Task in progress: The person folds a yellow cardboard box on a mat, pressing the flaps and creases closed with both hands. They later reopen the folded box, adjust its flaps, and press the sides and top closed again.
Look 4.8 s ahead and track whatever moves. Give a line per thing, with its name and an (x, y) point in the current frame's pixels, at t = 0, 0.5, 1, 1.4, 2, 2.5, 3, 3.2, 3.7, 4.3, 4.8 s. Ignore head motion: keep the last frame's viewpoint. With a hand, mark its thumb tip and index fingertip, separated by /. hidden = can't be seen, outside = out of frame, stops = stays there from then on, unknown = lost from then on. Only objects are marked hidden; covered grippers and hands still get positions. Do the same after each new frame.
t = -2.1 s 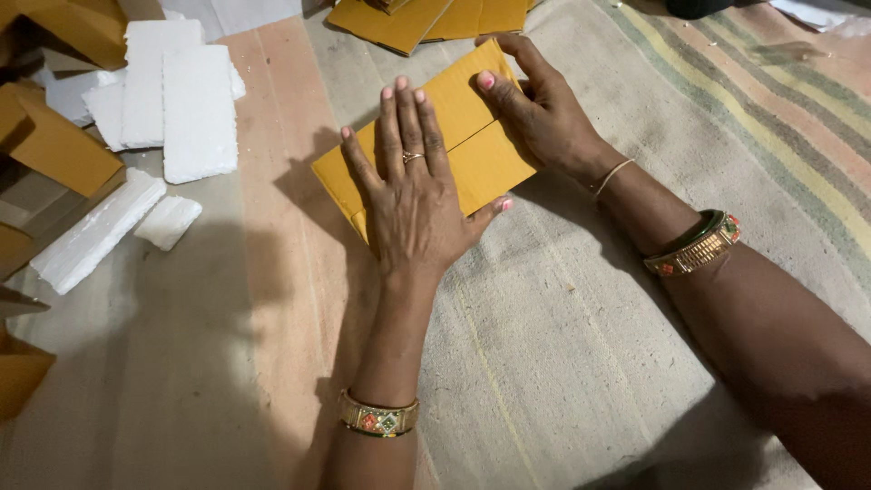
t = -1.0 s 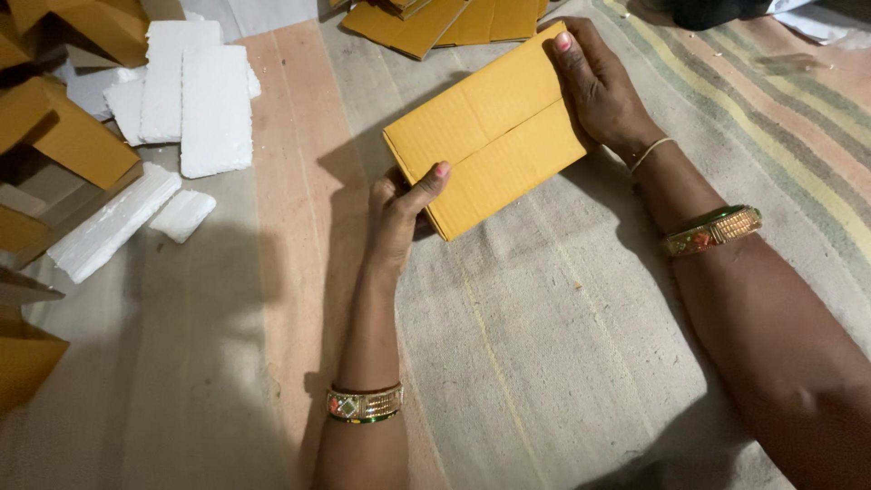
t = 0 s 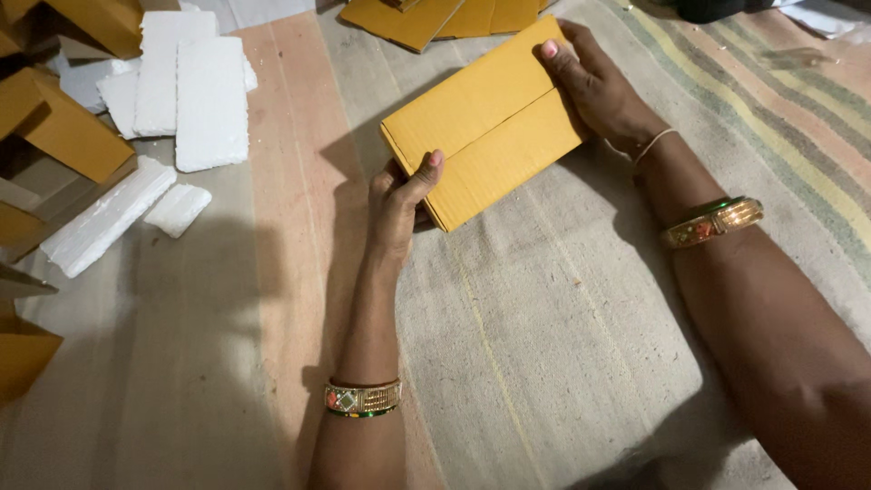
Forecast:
yellow cardboard box: (483, 127) (485, 122) (539, 130) (527, 123) (513, 105) (408, 164) (459, 122) (469, 120) (482, 126) stops
left hand: (436, 156)/(438, 150) (442, 164)/(434, 153) (478, 184)/(488, 153) (438, 150)/(464, 136) (426, 153)/(445, 131) (561, 186)/(462, 87) (432, 135)/(324, 98) (416, 148)/(379, 124) (439, 156)/(433, 147) (439, 153)/(428, 137) (453, 159)/(434, 140)
right hand: (546, 46)/(546, 18) (554, 41)/(532, 48) (645, 4)/(596, 42) (592, 63)/(566, 50) (575, 28)/(558, 26) (479, 88)/(471, 54) (512, 59)/(505, 38) (542, 43)/(525, 28) (538, 43)/(560, 6) (474, 78)/(465, 68) (501, 68)/(493, 65)

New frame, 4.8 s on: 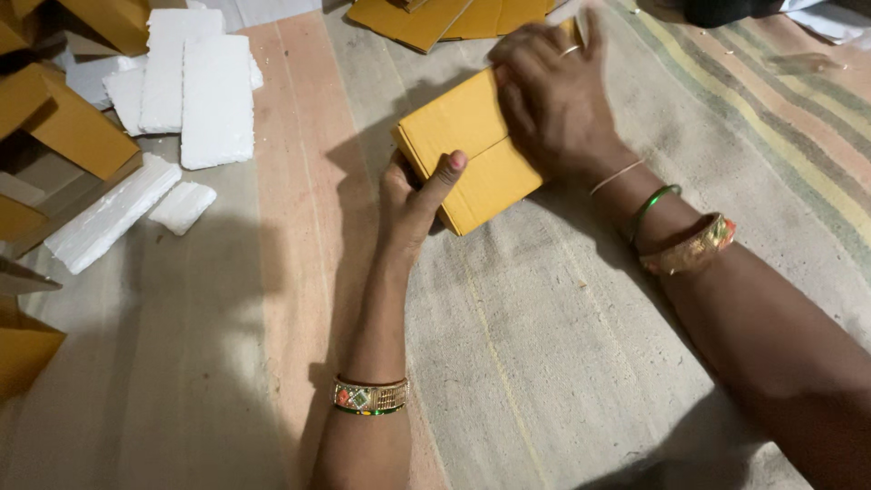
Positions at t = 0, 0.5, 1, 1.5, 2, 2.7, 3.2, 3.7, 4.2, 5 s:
yellow cardboard box: (493, 132) (520, 127) (517, 136) (534, 128) (512, 137) (498, 131) (439, 166) (439, 164) (502, 137) (527, 137)
left hand: (458, 160)/(439, 141) (490, 177)/(462, 153) (495, 170)/(463, 141) (495, 194)/(474, 158) (497, 179)/(476, 154) (470, 165)/(414, 130) (523, 210)/(469, 88) (512, 210)/(476, 88) (478, 225)/(434, 100) (479, 191)/(439, 153)
right hand: (508, 70)/(499, 66) (458, 91)/(466, 104) outside/(572, 27) (435, 138)/(431, 138) outside/(575, 24) (585, 10)/(543, 29) (504, 54)/(485, 70) (496, 53)/(482, 68) (567, 19)/(544, 36) (594, 75)/(572, 58)

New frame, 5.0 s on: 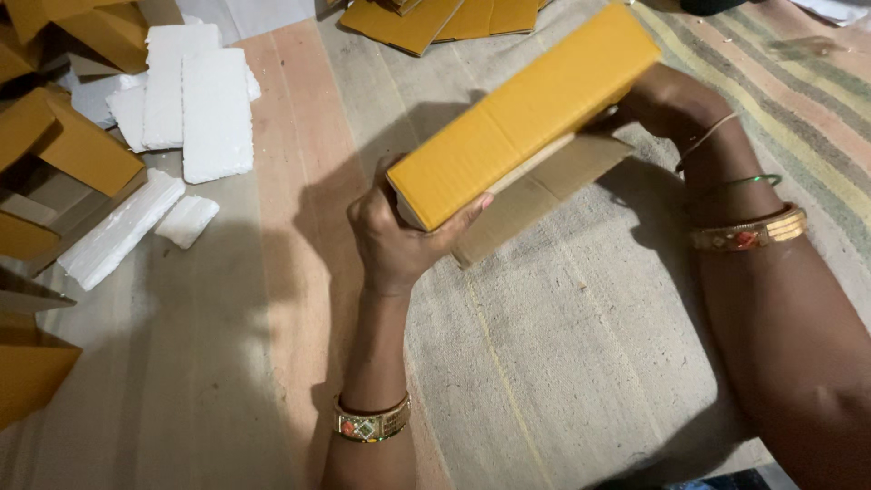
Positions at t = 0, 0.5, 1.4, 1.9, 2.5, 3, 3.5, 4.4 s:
yellow cardboard box: (524, 136) (489, 157) (477, 128) (474, 128) (483, 122) (483, 132) (480, 131) (449, 141)
left hand: (476, 193)/(434, 157) (474, 185)/(442, 163) (423, 172)/(415, 165) (437, 187)/(430, 179) (450, 181)/(433, 155) (461, 183)/(449, 164) (475, 168)/(361, 104) (515, 185)/(412, 99)
right hand: (590, 70)/(568, 53) (495, 78)/(490, 58) (550, 152)/(527, 11) (533, 78)/(531, 11) (419, 168)/(379, 127) (538, 36)/outside (532, 29)/(516, 20) (501, 56)/(489, 49)

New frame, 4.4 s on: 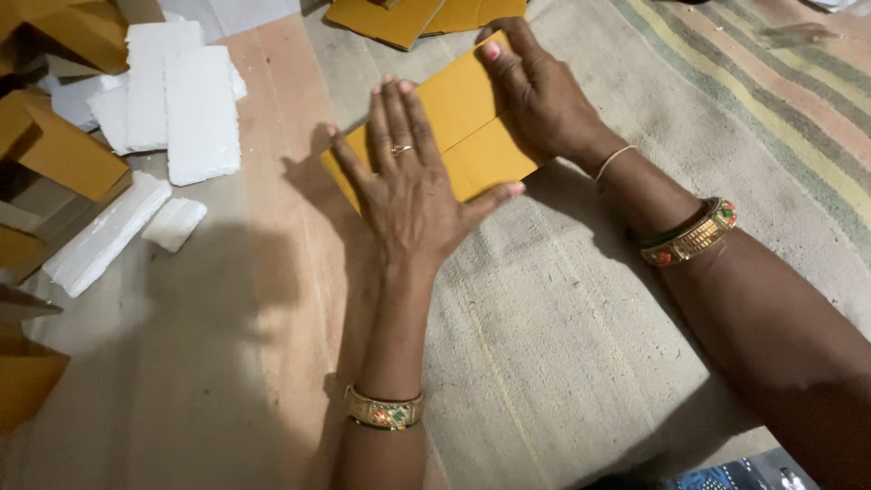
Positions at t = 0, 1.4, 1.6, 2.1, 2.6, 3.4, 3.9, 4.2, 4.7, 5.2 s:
yellow cardboard box: (438, 136) (470, 135) (476, 130) (462, 126) (408, 181) (463, 143) (139, 35) hidden hidden hidden
left hand: (506, 180)/(400, 94) (432, 163)/(426, 149) (433, 163)/(427, 147) (483, 173)/(353, 104) (510, 196)/(446, 74) (468, 223)/(397, 100) (388, 185)/(300, 161) (375, 186)/(318, 160) (379, 178)/(345, 156) (399, 177)/(378, 157)
right hand: (489, 49)/(477, 42) (496, 36)/(494, 27) (534, 15)/(521, 19) (524, 11)/(515, 14) (459, 58)/(459, 54) (469, 106)/(471, 61) (260, 125)/(254, 26) (75, 380)/(7, 248) (545, 51)/(531, 54) outside

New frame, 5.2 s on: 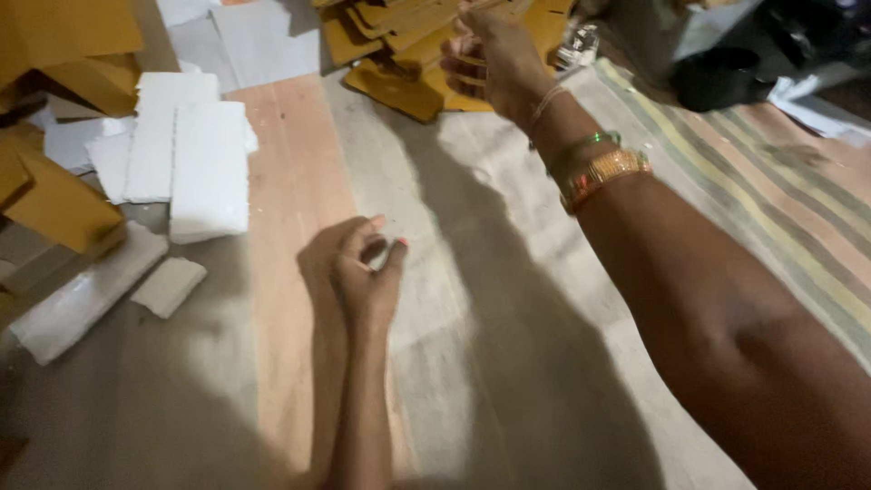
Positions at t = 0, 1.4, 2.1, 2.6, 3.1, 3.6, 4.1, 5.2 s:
yellow cardboard box: hidden (463, 147) (496, 174) (496, 191) (495, 201) (497, 203) (487, 202) (486, 205)
left hand: (407, 241)/(387, 219) (369, 234)/(353, 212) (439, 292)/(359, 202) (440, 301)/(349, 205) (434, 306)/(338, 220) (433, 306)/(351, 229) (530, 268)/(483, 220) (483, 277)/(387, 238)
right hand: (476, 16)/(459, 36) (631, 64)/(616, 56) (648, 91)/(586, 76) (627, 93)/(585, 44) (609, 98)/(595, 68) (617, 108)/(559, 108) (610, 130)/(552, 104) (517, 184)/(502, 128)

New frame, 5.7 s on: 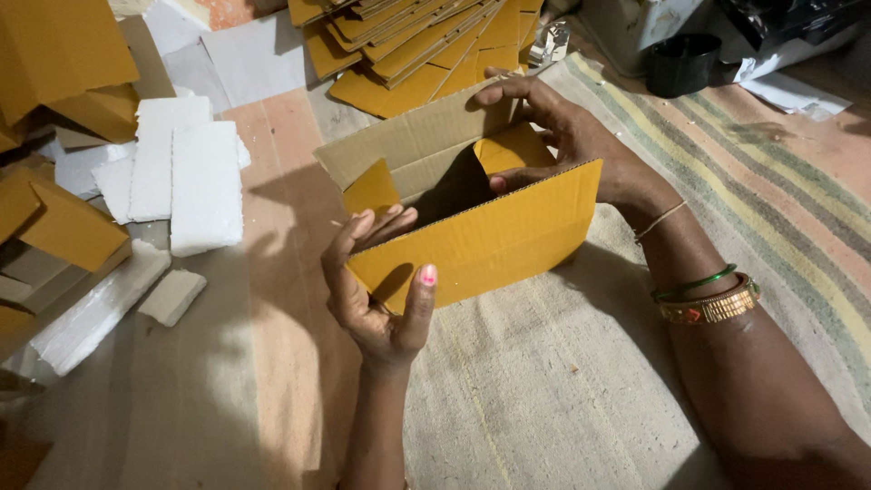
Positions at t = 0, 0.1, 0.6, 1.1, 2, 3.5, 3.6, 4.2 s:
left hand: (422, 265)/(364, 216) (423, 264)/(359, 210) (379, 258)/(363, 216) (370, 230)/(356, 209) (375, 238)/(342, 186) (370, 225)/(347, 179) stops
right hand: (493, 190)/(482, 102) (494, 191)/(482, 103) (504, 175)/(504, 145) (579, 137)/(502, 151) (527, 174)/(533, 152) (406, 266)/(422, 184) (373, 289)/(386, 200) (517, 152)/(533, 114)

